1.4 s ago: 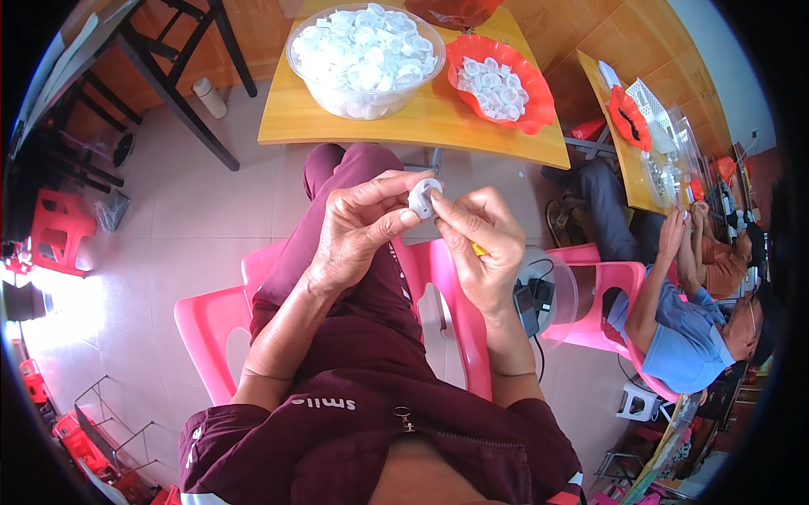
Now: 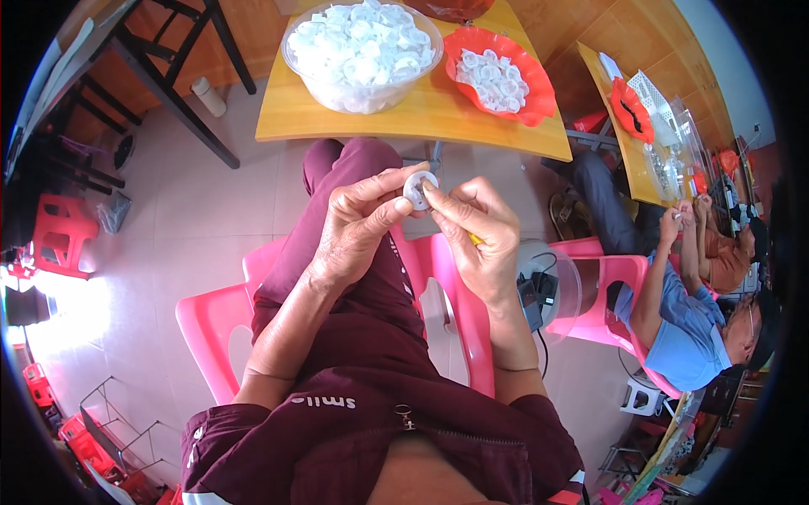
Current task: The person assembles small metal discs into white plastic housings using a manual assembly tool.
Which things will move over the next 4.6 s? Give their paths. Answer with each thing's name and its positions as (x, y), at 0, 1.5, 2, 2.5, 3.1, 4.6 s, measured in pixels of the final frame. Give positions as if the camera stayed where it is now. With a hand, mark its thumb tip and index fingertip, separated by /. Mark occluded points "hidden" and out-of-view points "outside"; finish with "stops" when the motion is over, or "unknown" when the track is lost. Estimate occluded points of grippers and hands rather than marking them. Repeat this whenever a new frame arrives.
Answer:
yellow-handled screwdriver: (473, 236) (456, 218) (472, 224) (435, 199) hidden hidden
left hand: (412, 205)/(424, 168) (411, 198)/(414, 162) (400, 195)/(409, 160) (395, 199)/(420, 167) (405, 205)/(419, 171) (415, 208)/(415, 169)
right hand: (437, 210)/(427, 184) (433, 218)/(416, 182) (451, 222)/(439, 192) (450, 231)/(443, 194) (443, 232)/(436, 200) (439, 218)/(433, 192)

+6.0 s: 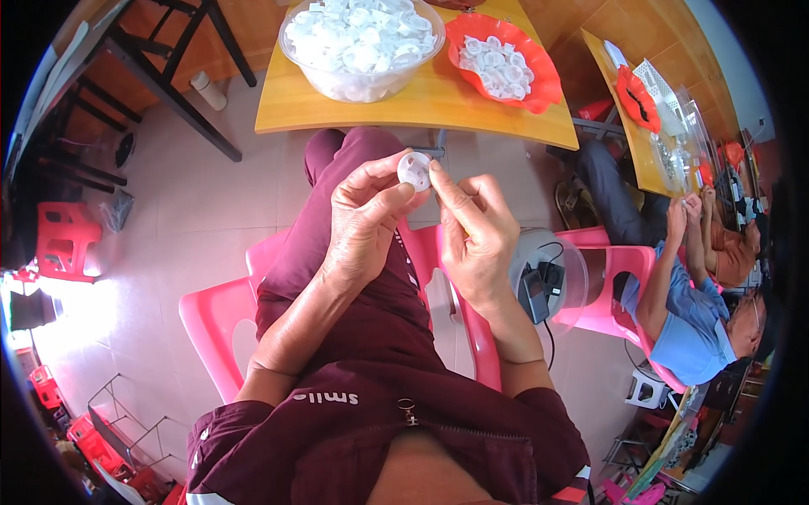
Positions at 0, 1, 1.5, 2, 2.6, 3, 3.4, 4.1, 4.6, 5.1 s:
right hand: (444, 203)/(435, 166) (442, 211)/(434, 172) (441, 214)/(430, 176) (461, 214)/(451, 177) (445, 214)/(437, 176) (443, 212)/(437, 175) (441, 212)/(434, 177) (456, 210)/(444, 174) (443, 214)/(438, 178) (440, 212)/(438, 175)

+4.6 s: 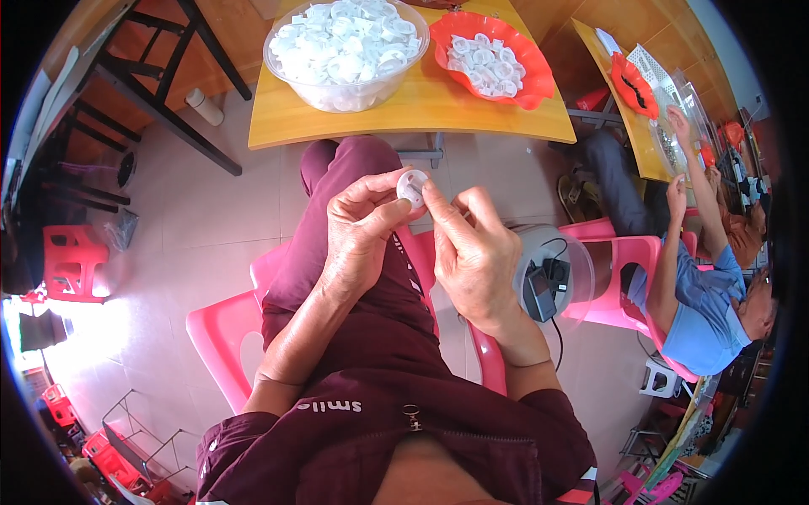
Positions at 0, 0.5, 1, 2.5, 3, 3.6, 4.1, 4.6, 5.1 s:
yellow-handled screwdriver: hidden hidden (588, 148) (429, 188) (425, 187) (428, 186) (461, 161) (458, 183) (454, 187)
round white plastic housing: (412, 188) (400, 191) (376, 184) hidden hidden hidden hidden hidden hidden
round white plastic housing: hidden hidden hidden hidden hidden (381, 47) (386, 185) (396, 204) (388, 210)
left hand: (404, 202)/(407, 172) (395, 208)/(397, 177) (364, 196)/(367, 166) outside (400, 43)/(397, 30) (378, 37)/(387, 40) (383, 201)/(379, 170) (379, 236)/(370, 159) (361, 214)/(383, 176)
right hand: (437, 221)/(428, 186) (434, 220)/(429, 183) (617, 122)/(611, 113) (415, 186)/(405, 174) (414, 185)/(406, 176) (415, 184)/(407, 175) (439, 151)/(424, 123) (412, 199)/(406, 169) (410, 207)/(404, 174)

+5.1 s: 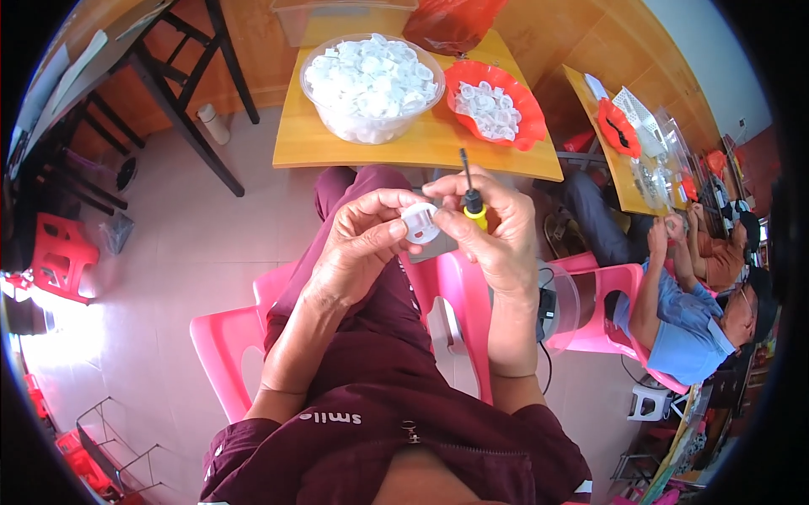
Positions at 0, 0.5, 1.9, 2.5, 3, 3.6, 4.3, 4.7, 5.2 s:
yellow-handled screwdriver: (474, 205) (457, 215) (461, 223) hidden hidden (474, 245) stops
round white plastic housing: (420, 222) (414, 209) (424, 218) (389, 204) (394, 203) (398, 204) (398, 203) (395, 204) (395, 211)
left hand: (398, 224)/(415, 195) (391, 216)/(407, 182) (410, 225)/(416, 197) (364, 215)/(385, 178) (380, 223)/(386, 175) (386, 225)/(389, 179) (388, 222)/(393, 179) (391, 222)/(390, 180) (390, 232)/(391, 186)
right hand: (438, 220)/(435, 193) (411, 239)/(419, 180) (423, 240)/(432, 198) (442, 230)/(418, 196) (439, 229)/(411, 199) (437, 231)/(413, 198) (432, 233)/(406, 199) (428, 234)/(403, 203) (428, 240)/(404, 208)

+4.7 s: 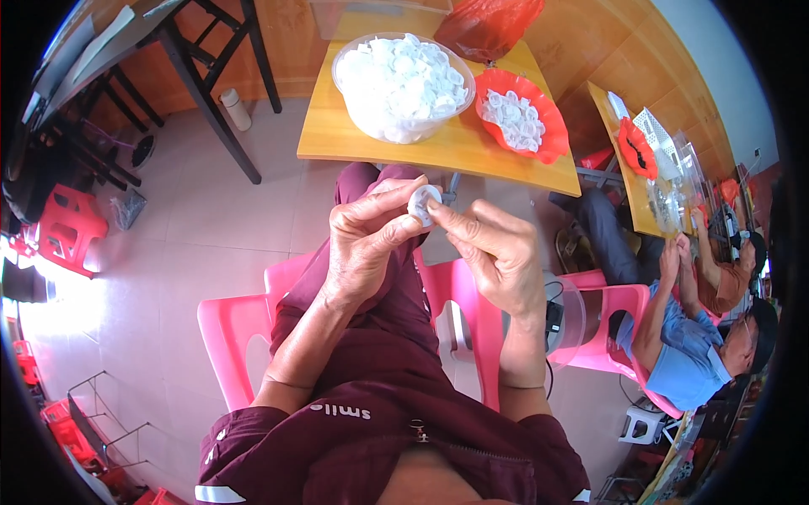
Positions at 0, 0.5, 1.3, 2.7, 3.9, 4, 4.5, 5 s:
yellow-handled screwdriver: (494, 252) (495, 255) hidden hidden (467, 257) (468, 257) (473, 256) hidden
round white plastic housing: (425, 205) (426, 212) (420, 200) (422, 201) (419, 194) (420, 194) (418, 194) (410, 184)
left hand: (420, 222)/(421, 180) (419, 232)/(423, 186) (415, 222)/(418, 181) (413, 218)/(414, 179) (409, 212)/(411, 174) (411, 213)/(412, 175) (408, 211)/(408, 170) (405, 205)/(400, 168)
right hand: (454, 237)/(434, 204) (454, 243)/(435, 209) (451, 240)/(428, 203) (448, 244)/(430, 201) (446, 238)/(426, 196) (448, 239)/(428, 197) (447, 231)/(428, 193) (440, 224)/(421, 185)

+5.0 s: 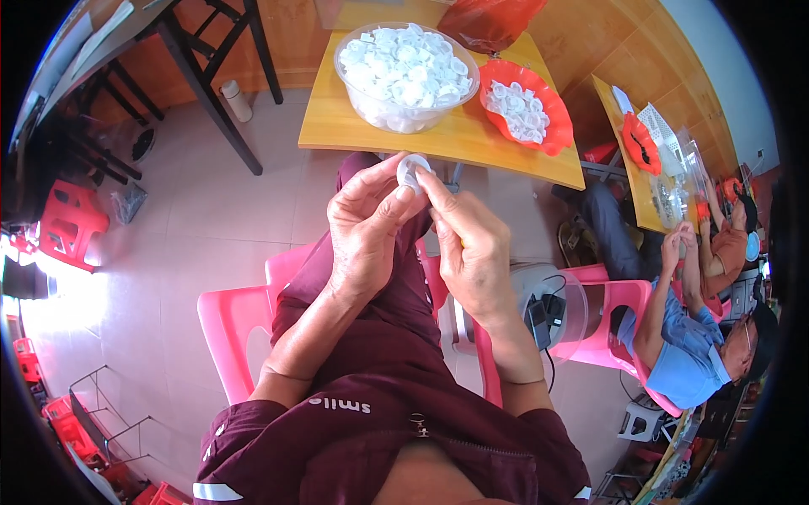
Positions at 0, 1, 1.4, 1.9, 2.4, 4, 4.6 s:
left hand: (407, 194)/(403, 156) (402, 188)/(402, 155) (402, 191)/(403, 157) (403, 193)/(404, 158) (404, 192)/(404, 159) (396, 182)/(408, 157) (404, 185)/(414, 156)
right hand: (443, 214)/(424, 174) (440, 216)/(427, 174) (439, 217)/(426, 174) (442, 218)/(426, 175) (432, 222)/(423, 173) (455, 222)/(441, 170) (451, 222)/(434, 174)

